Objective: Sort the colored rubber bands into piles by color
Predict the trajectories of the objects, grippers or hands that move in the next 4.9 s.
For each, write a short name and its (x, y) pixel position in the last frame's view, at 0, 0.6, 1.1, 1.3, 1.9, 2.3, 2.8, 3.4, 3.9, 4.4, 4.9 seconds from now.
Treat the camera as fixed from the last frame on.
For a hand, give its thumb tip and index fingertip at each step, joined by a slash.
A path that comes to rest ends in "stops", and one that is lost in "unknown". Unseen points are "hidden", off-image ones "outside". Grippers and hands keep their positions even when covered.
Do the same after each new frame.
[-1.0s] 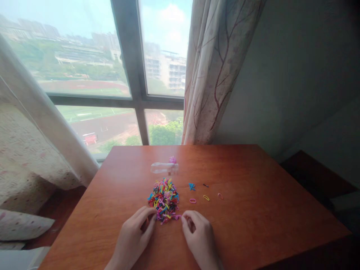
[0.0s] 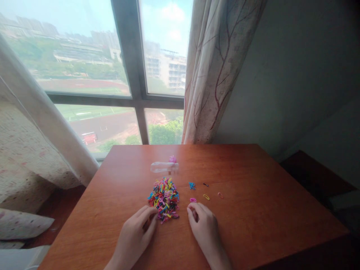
yellow rubber band: (167, 215) (168, 215) (172, 214) (194, 201) (207, 197) (207, 200) hidden hidden hidden hidden hidden
left hand: (156, 217)/(160, 216) (157, 218)/(161, 216) (156, 218)/(161, 217) (156, 218)/(161, 217) (156, 218)/(161, 217) (156, 221)/(160, 218) (156, 220)/(159, 220) (158, 218)/(159, 221) (161, 216)/(162, 218) (172, 215)/(173, 219) (174, 214)/(175, 218)
right hand: (191, 208)/(188, 212) (174, 218)/(171, 222) (178, 215)/(176, 220) (198, 203)/(196, 207) (211, 199)/(209, 198) (186, 214)/(181, 215) (184, 217)/(180, 220) (184, 217)/(180, 220) (181, 218)/(177, 219) (181, 218)/(178, 220) (182, 215)/(179, 215)

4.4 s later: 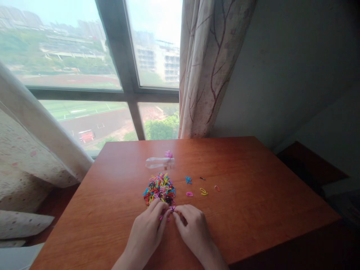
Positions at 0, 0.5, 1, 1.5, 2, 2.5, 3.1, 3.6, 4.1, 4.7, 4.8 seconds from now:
pink rubber band: (171, 208) (173, 208) (181, 200) (187, 194) (190, 194) hidden hidden hidden hidden hidden hidden
dark brown rubber band: (173, 210) (175, 209) (186, 200) (191, 202) (193, 202) (205, 181) (203, 179) (203, 180) hidden hidden hidden
pink rubber band: hidden hidden hidden hidden hidden (165, 219) (165, 219) (165, 219) (164, 219) (185, 199) (188, 196)
left hand: (167, 211)/(169, 214) (169, 210)/(170, 213) (177, 199)/(178, 203) (183, 194)/(182, 198) (187, 198)/(186, 200) (160, 214)/(161, 215) (150, 213)/(150, 216) (154, 221)/(158, 219) (157, 223)/(162, 220) stops
right hand: (176, 213)/(173, 215) (178, 210)/(175, 210) (190, 202)/(185, 203) (195, 205)/(190, 206) (196, 208)/(192, 211) (210, 184)/(209, 186) (208, 178)/(206, 180) (186, 208)/(182, 212) (172, 222)/(169, 225) (188, 204)/(186, 209) (191, 200)/(190, 205)

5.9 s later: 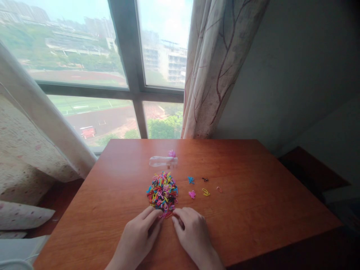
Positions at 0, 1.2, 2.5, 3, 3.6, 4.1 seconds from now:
red rubber band: (169, 215) (216, 193) (220, 190) stops
pink rubber band: hidden hidden (164, 214) (192, 192) hidden hidden
left hand: (159, 219)/(164, 217) (162, 218)/(165, 219) (158, 219)/(162, 218) (186, 193)/(186, 196) (174, 201)/(176, 204) (159, 219)/(162, 217)
right hand: (177, 219)/(173, 218) (216, 196)/(215, 198) (187, 212)/(183, 217) (188, 214)/(183, 217) (187, 214)/(184, 220) (176, 219)/(174, 222)

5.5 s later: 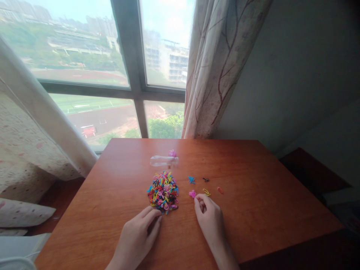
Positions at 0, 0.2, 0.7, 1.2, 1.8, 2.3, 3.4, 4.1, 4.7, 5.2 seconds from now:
blue rubber band: hidden hidden hidden hidden (169, 211) (192, 179) hidden hidden hidden hidden
dark brown rubber band: hidden hidden hidden hidden hidden hidden hidden hidden (166, 218) (193, 197)
right hand: (196, 199)/(195, 203) (188, 207)/(185, 211) (176, 211)/(172, 213) (176, 212)/(171, 213) (175, 211)/(172, 215) (196, 182)/(194, 183) (186, 212)/(183, 216) (186, 212)/(183, 218) (173, 223)/(169, 219) (199, 198)/(195, 200)

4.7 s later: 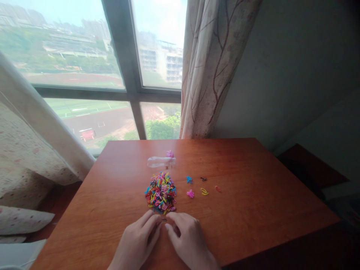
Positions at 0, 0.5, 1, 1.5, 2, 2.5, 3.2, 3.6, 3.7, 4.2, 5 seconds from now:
dark brown rubber band: (164, 219) (190, 197) (204, 180) hidden hidden hidden hidden hidden hidden hidden hidden
dark brown rubber band: hidden hidden hidden hidden hidden hidden hidden (174, 207) (176, 208) (180, 210) (203, 180)
left hand: (157, 225)/(161, 224) (156, 224)/(162, 223) (157, 223)/(162, 224) (155, 219)/(159, 218) (157, 215)/(160, 211) (162, 212)/(162, 213) (157, 214)/(161, 213) (170, 207)/(174, 208) (173, 208)/(176, 208) (176, 210)/(181, 209) (158, 224)/(164, 222)
right hand: (171, 224)/(167, 220) (196, 198)/(192, 199) (208, 182)/(206, 182) (198, 194)/(194, 196) (186, 209)/(182, 211) (186, 209)/(182, 213) (186, 210)/(182, 214) (185, 210)/(180, 211) (184, 212)/(179, 209) (184, 213)/(180, 214) (208, 182)/(206, 183)

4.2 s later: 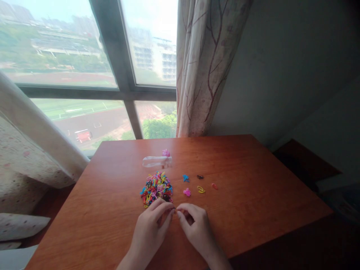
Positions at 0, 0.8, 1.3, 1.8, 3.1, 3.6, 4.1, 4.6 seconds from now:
dark brown rubber band: (175, 210) (200, 178) (200, 178) hidden hidden hidden hidden hidden
left hand: (171, 210)/(177, 209) (154, 224)/(160, 222) (154, 226)/(160, 224) (154, 225)/(160, 223) (156, 215)/(158, 215) (157, 211)/(159, 209) (154, 211)/(158, 211) (149, 213)/(151, 214)
right hand: (180, 213)/(176, 214) (204, 180)/(202, 181) (204, 179)/(202, 181) (207, 180)/(204, 182) (183, 207)/(178, 212) (183, 207)/(179, 212) (183, 208)/(178, 212) (176, 211)/(171, 214)

